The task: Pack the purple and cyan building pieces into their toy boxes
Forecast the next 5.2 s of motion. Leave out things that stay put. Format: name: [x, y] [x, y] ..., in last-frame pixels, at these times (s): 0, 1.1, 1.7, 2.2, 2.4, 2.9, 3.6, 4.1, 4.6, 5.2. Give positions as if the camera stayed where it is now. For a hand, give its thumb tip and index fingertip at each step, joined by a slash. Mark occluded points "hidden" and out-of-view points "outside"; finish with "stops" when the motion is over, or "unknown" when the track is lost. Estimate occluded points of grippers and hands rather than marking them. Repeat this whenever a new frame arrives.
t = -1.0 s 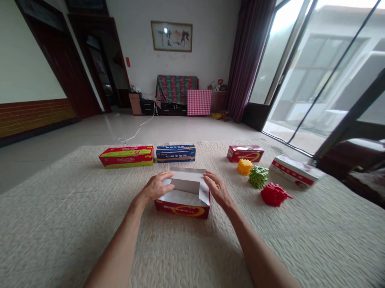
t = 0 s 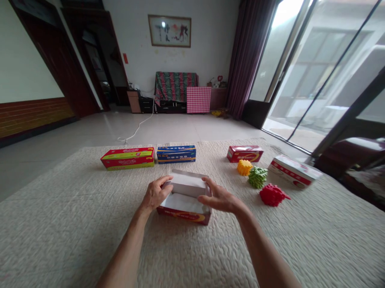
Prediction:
red cardboard box with white lining: [185, 201] [182, 199] [188, 196] [186, 195] [187, 195] [187, 195] [186, 195] [187, 196] [182, 193] [183, 192]
red building-piece cube: [272, 195] [272, 195] [272, 195] [272, 195] [272, 195] [273, 195] [271, 194] [240, 190] [229, 187] [225, 185]
left hand: [171, 185]/[173, 178] [160, 184]/[166, 180] [163, 184]/[166, 175] [163, 187]/[169, 182] [164, 186]/[170, 182] [164, 186]/[169, 182] [164, 187]/[169, 182] [166, 186]/[170, 182] [162, 184]/[164, 179] [163, 184]/[166, 179]
right hand: [201, 198]/[201, 180] [209, 190]/[201, 178] [217, 180]/[211, 174] [226, 176]/[223, 169] [257, 178]/[265, 167] [266, 197]/[298, 194] [262, 196]/[289, 193] [234, 195]/[248, 183] [222, 192]/[233, 180] [219, 190]/[229, 179]

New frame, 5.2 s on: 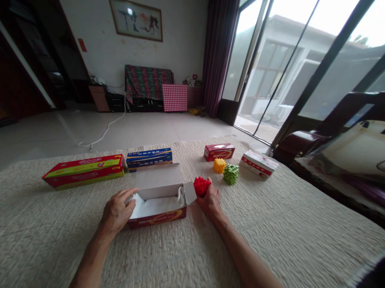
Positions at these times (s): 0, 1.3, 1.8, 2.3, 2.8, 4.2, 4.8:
red cardboard box with white lining: [158, 202] [156, 195] [150, 195] [155, 195] [159, 196] stops
left hand: [132, 198]/[137, 190] [183, 201]/[189, 192] [176, 203]/[183, 190] [126, 192]/[129, 186] [130, 193]/[132, 188] [130, 194]/[131, 189] [132, 199]/[134, 185]
right hand: [196, 192]/[205, 179] [203, 190]/[207, 175] [200, 187]/[200, 178] [200, 186]/[199, 179] [202, 185]/[200, 182] [195, 189]/[204, 173] [195, 191]/[198, 174]

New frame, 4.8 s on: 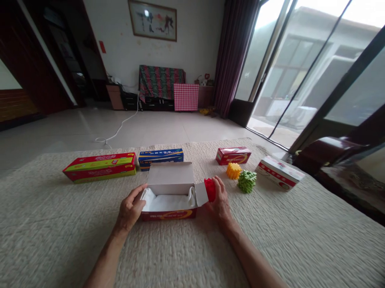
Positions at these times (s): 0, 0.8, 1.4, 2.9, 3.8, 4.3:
red cardboard box with white lining: [169, 198] [165, 186] stops
left hand: [144, 200]/[146, 186] [141, 181]/[142, 175] [137, 181]/[142, 177] [166, 221]/[172, 221] [163, 221]/[174, 217] [164, 221]/[173, 217]
right hand: [208, 197]/[213, 179] [206, 193]/[210, 178] [205, 192]/[206, 178] [205, 191]/[206, 178] [206, 189]/[206, 181] [209, 187]/[205, 182]

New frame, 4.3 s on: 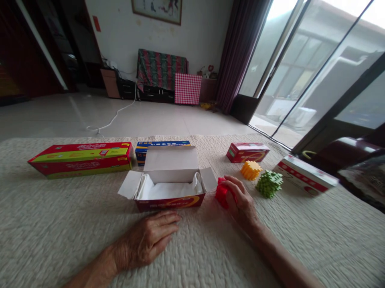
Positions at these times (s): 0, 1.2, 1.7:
right hand: [228, 191]/[222, 183] [238, 206]/[235, 195] [239, 218]/[229, 209]

